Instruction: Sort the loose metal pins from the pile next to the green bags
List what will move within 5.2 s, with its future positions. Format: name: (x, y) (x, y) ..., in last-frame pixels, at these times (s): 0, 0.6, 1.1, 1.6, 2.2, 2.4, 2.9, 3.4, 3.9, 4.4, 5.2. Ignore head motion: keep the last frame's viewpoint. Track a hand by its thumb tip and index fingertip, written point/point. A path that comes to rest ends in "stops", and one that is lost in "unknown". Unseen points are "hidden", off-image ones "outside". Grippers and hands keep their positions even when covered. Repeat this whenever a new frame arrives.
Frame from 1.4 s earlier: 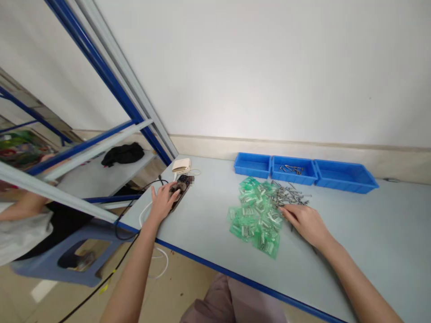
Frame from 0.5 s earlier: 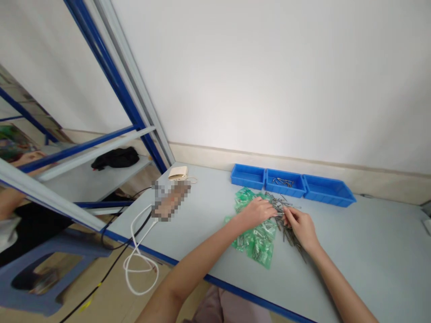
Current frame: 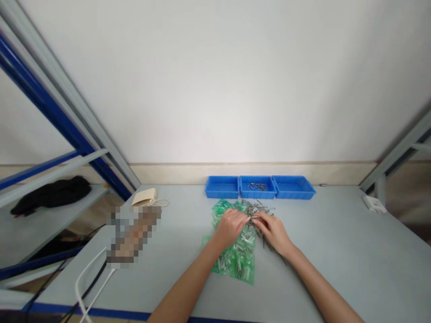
bent metal pin: (251, 218) (251, 221) (251, 194) hidden hidden hidden hidden hidden hidden hidden hidden
left hand: (247, 218)/(246, 224) (249, 220)/(245, 229) (223, 205)/(231, 219) (234, 210)/(235, 223) (243, 215)/(244, 212) (243, 216)/(243, 217) (244, 218)/(244, 218) (243, 216)/(243, 213) (242, 216)/(240, 218) stops
right hand: (253, 221)/(253, 224) (254, 221)/(253, 223) (253, 196)/(252, 197) (257, 206)/(256, 204) (246, 213)/(245, 215) (247, 211)/(247, 210) (247, 211)/(247, 212) (246, 214)/(246, 221) (246, 218)/(247, 221) (247, 217)/(253, 226) (247, 215)/(245, 218)

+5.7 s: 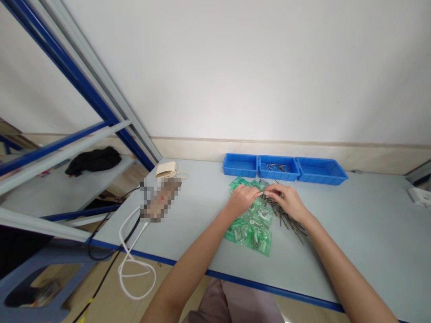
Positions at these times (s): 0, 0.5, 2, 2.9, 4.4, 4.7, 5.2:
left hand: (261, 193)/(256, 196) (259, 193)/(260, 193) (261, 194)/(255, 197) (258, 190)/(252, 196) (162, 185)/(167, 182) (166, 182)/(169, 176) (252, 194)/(253, 193)
right hand: (265, 193)/(263, 194) (267, 189)/(271, 202) (263, 194)/(264, 202) (259, 197)/(256, 197) (270, 197)/(265, 198) (273, 198)/(274, 200) (274, 203)/(276, 204)

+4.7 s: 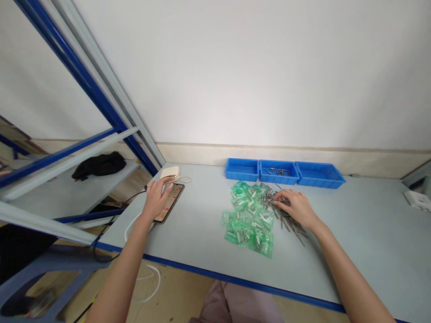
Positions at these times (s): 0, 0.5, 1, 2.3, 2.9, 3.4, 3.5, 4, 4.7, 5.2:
left hand: (171, 185)/(174, 180) (254, 197)/(255, 196) (267, 200)/(265, 201) (269, 201)/(264, 200) (268, 203)/(265, 202) (268, 203)/(266, 202) (266, 201)/(266, 203) (267, 202)/(264, 203) (266, 199)/(262, 201) (265, 197)/(263, 201)
right hand: (275, 201)/(275, 203) (276, 206)/(277, 207) (270, 201)/(269, 204) (271, 200)/(269, 202) (272, 201)/(271, 207) (271, 204)/(271, 202) (271, 204)/(271, 204) (270, 202)/(271, 206) (273, 203)/(273, 204) (290, 232)/(291, 233)

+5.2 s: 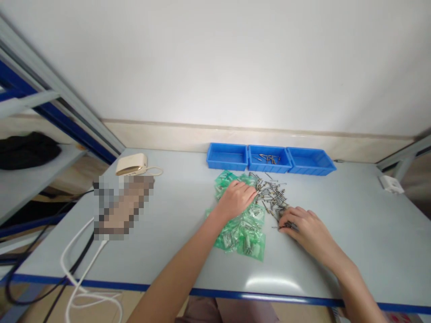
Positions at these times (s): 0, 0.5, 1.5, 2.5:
left hand: (255, 193)/(252, 196) (260, 203)/(258, 198) stops
right hand: (280, 229)/(281, 229) (262, 193)/(263, 195) (263, 201)/(261, 199) (264, 200)/(263, 207)

